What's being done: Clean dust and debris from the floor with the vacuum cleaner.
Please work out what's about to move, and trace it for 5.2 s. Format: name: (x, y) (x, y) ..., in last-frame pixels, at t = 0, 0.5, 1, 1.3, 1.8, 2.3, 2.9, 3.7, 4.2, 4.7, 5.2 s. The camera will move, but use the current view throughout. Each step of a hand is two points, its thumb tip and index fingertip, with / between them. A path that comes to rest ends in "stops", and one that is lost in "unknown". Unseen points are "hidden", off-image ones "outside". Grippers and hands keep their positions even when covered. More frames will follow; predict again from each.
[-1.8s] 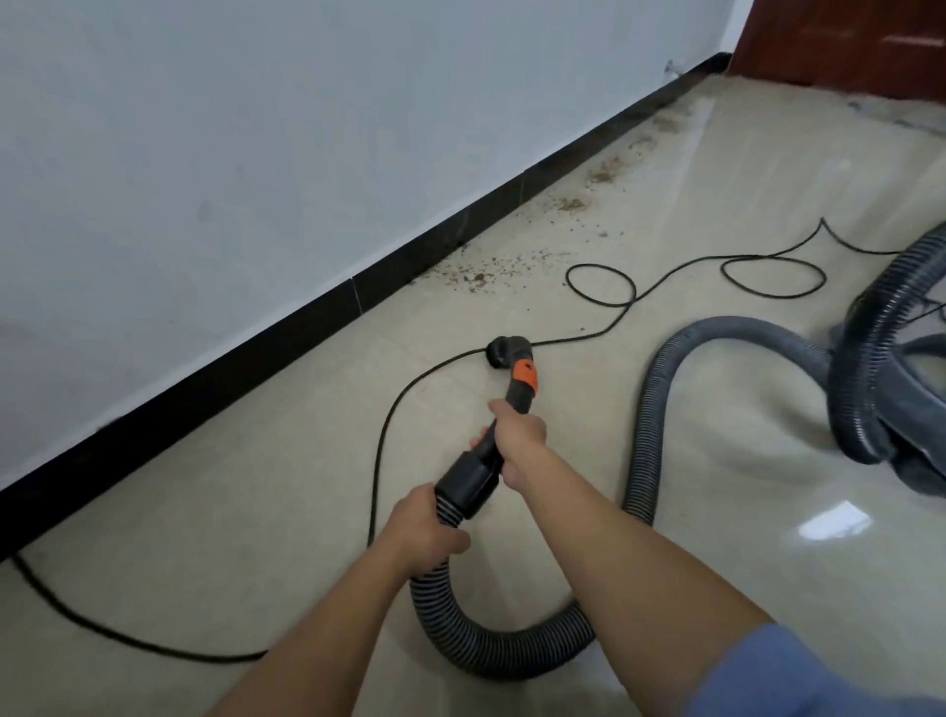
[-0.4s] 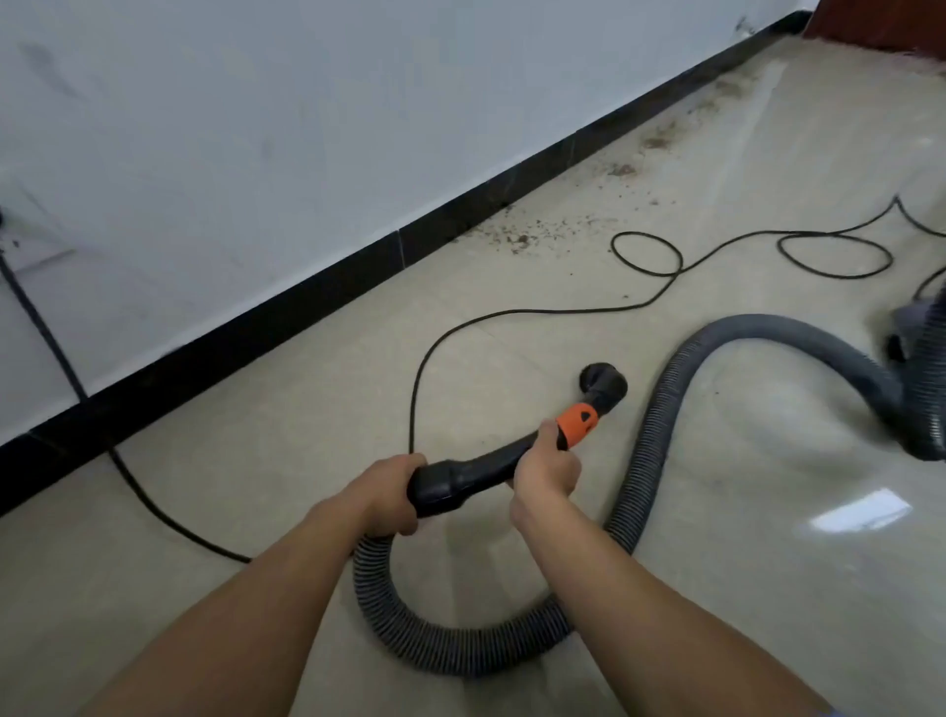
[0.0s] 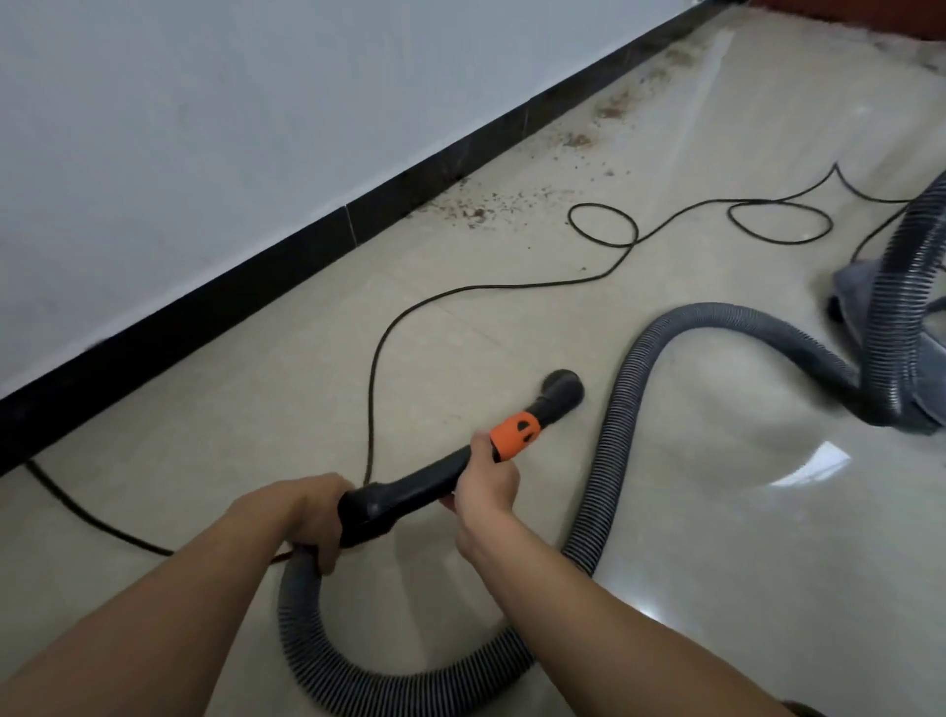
vacuum hose with black and orange handle and nozzle: (451, 470) (409, 500) (335, 519) (351, 481) (296, 556) (485, 352) (589, 289) (449, 210) (479, 207) (464, 204) (483, 188)
left hand: (330, 575)/(349, 530) (267, 592)/(297, 552) (187, 656)/(218, 600) (246, 631)/(256, 575) (143, 648)/(174, 604) (418, 421)/(408, 387) (556, 352)/(540, 322) (422, 281)/(407, 259) (441, 271)/(433, 250) (439, 269)/(428, 252) (444, 264)/(435, 245)
right hand: (475, 434)/(463, 456) (433, 464)/(422, 493) (348, 478)/(341, 509) (368, 438)/(361, 462) (288, 533)/(295, 548) (486, 321)/(485, 335) (580, 276)/(573, 291) (435, 211)/(434, 222) (464, 214)/(464, 223) (449, 210)/(450, 223) (466, 199)/(466, 206)

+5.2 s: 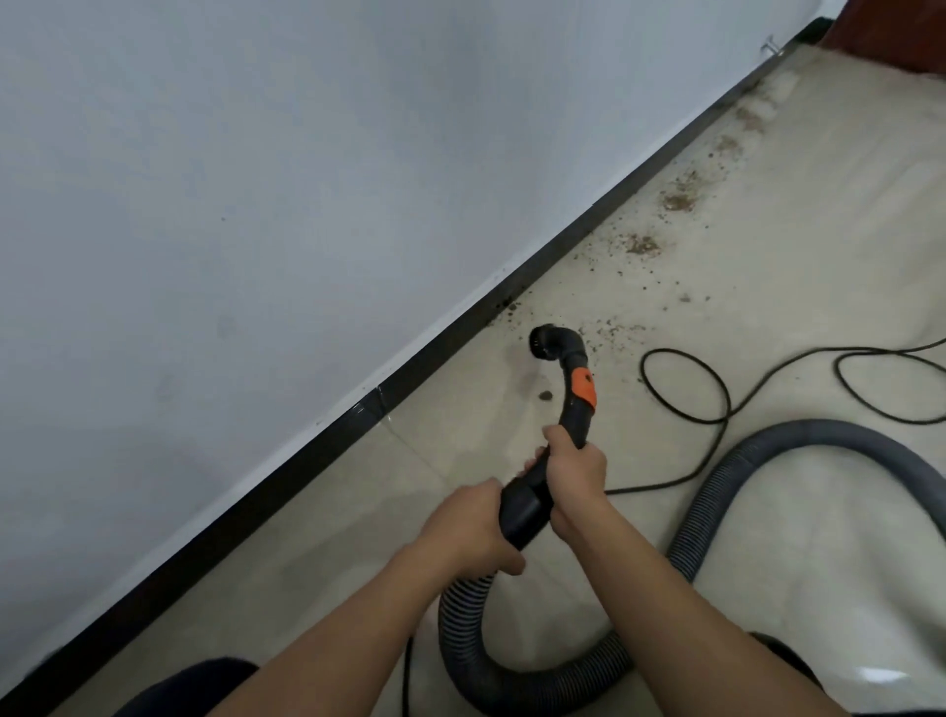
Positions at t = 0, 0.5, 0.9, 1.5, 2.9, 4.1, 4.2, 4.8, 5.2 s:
vacuum hose with black and orange handle and nozzle: (569, 430) (540, 465) (591, 507) (653, 448) (545, 349) (604, 371) (588, 354) (669, 403) (682, 401)
left hand: (521, 568)/(504, 513) (481, 605)/(472, 542) (495, 635)/(494, 571) (565, 526)/(559, 488) (522, 472)/(499, 440) (548, 460)/(531, 436) (543, 448)/(524, 425) (575, 474)/(569, 450) (591, 463)/(591, 441)
right hand: (543, 434)/(542, 444) (516, 465)/(513, 474) (559, 506)/(558, 516) (629, 440)/(627, 449) (527, 347)/(535, 357) (585, 369)/(584, 377) (566, 354)/(568, 362) (640, 400)/(636, 407) (655, 398)/(654, 404)

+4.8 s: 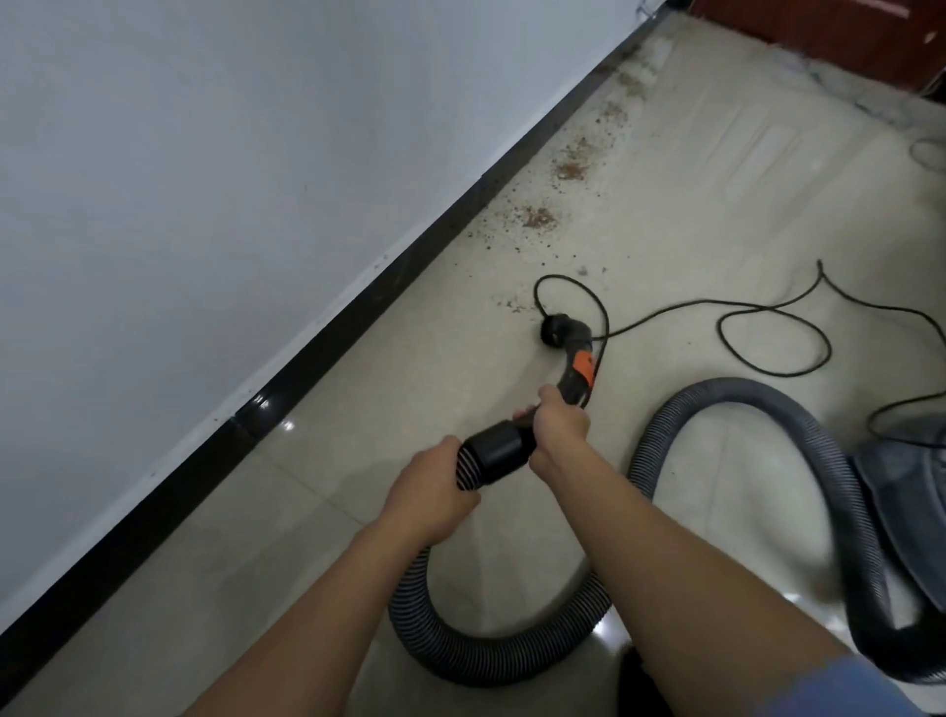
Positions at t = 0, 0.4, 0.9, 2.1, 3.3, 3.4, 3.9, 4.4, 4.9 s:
vacuum hose with black and orange handle and nozzle: (566, 395) (580, 390) (559, 343) (514, 190) (618, 212) (608, 219) (694, 224) (689, 267) (725, 250)
left hand: (474, 490)/(466, 461) (491, 472)/(490, 447) (519, 454)/(505, 422) (489, 247)/(471, 235) (607, 241)/(594, 227) (605, 249)/(591, 232) (656, 252)/(636, 240) (646, 306)/(631, 296) (661, 277)/(652, 257)
right hand: (539, 394)/(535, 401) (554, 389)/(553, 395) (532, 351)/(529, 364) (492, 198)/(498, 217) (586, 222)/(585, 242) (577, 228)/(579, 249) (652, 234)/(650, 255) (652, 281)/(657, 292) (689, 260)/(688, 282)

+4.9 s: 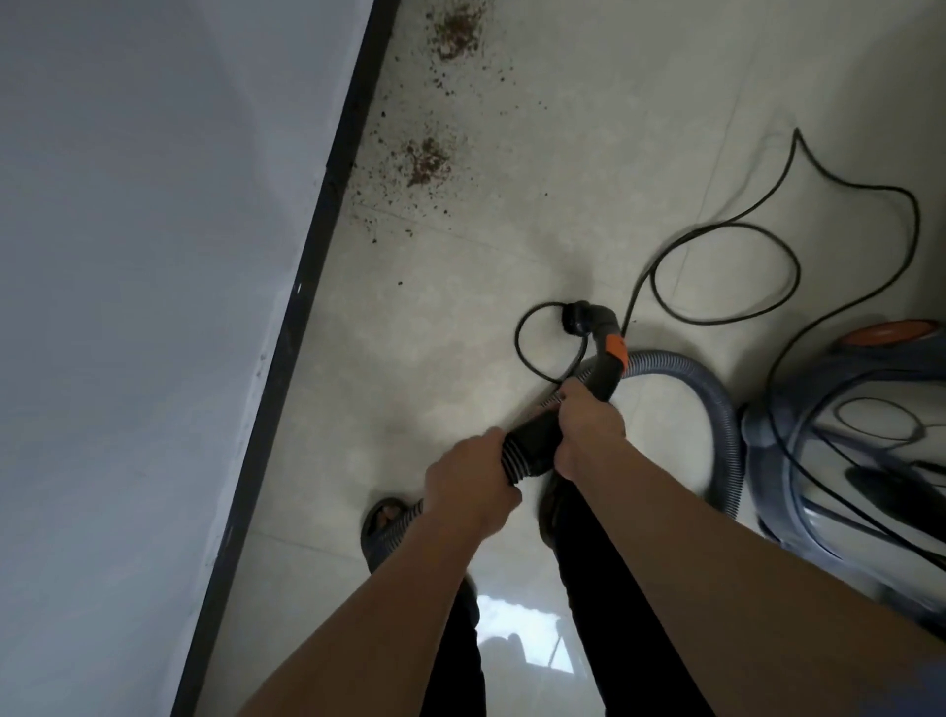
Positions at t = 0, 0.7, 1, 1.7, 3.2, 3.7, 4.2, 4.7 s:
vacuum hose with black and orange handle and nozzle: (590, 387) (565, 295) (593, 249) (456, 204) (504, 180) (541, 184) (465, 281) (386, 294)
left hand: (509, 480)/(501, 456) (520, 410)/(500, 390) (550, 361)/(525, 343) (428, 328)/(412, 311) (428, 419)/(407, 419) (453, 405)/(428, 405) (370, 391)/(358, 384) (369, 451)/(354, 434)
right hand: (558, 386)/(561, 397) (527, 309)/(530, 318) (553, 262)/(557, 276) (425, 227)/(438, 237) (476, 207)/(494, 210) (508, 213)/(527, 219) (424, 298)/(444, 311) (354, 322)/(379, 324)

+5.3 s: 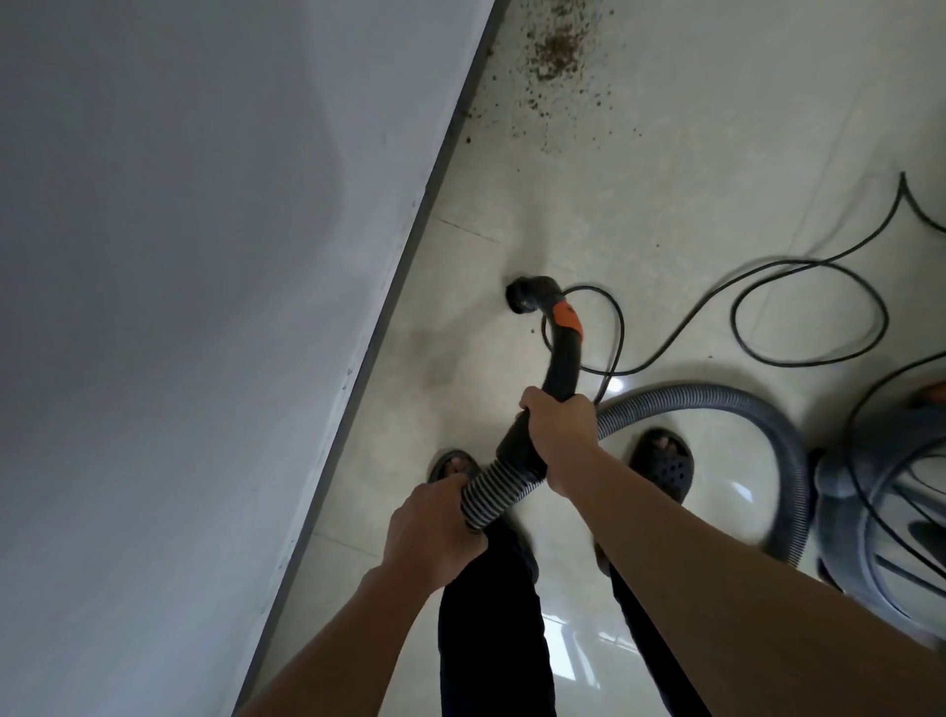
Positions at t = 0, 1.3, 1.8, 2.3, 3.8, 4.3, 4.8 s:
vacuum hose with black and orange handle and nozzle: (559, 384) (755, 224) (786, 84) (637, 86) outside outside outside
left hand: (482, 525)/(479, 501) (616, 270)/(619, 255) (675, 182)/(666, 161) (569, 206)/(559, 192) (679, 93)/(673, 83) (671, 73)/(659, 64) (642, 67)/(627, 59)
right hand: (521, 399)/(537, 406) (695, 234)/(687, 254) (722, 116)/(719, 144) (591, 115)/(602, 138) (677, 2)/(680, 29) outside/(657, 5) outside

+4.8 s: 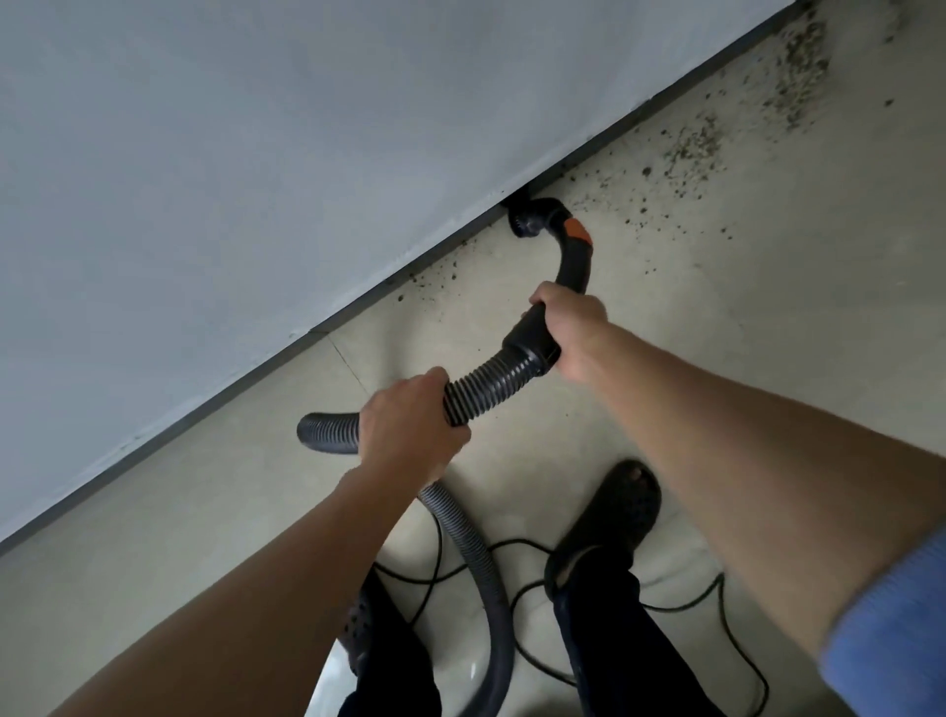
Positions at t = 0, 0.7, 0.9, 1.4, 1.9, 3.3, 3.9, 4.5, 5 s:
vacuum hose with black and orange handle and nozzle: (569, 285) (452, 390) (515, 357) (465, 395) (403, 494) (313, 506) (369, 560) (409, 511) (486, 636)
left hand: (459, 415)/(445, 405) (354, 540)/(341, 534) (412, 489)/(399, 478) (372, 544)/(359, 537) (298, 649)/(302, 629) (201, 680)/(181, 680) (212, 678)/(199, 677) (242, 630)/(263, 593) (296, 641)/(304, 640)
right hand: (526, 302)/(540, 310) (417, 410)/(442, 410) (482, 372)/(503, 372) (436, 414)/(459, 415) (370, 516)/(390, 514) (279, 527)/(308, 522) (333, 566)/(354, 566) (368, 520)/(387, 523) (437, 614)/(442, 619)

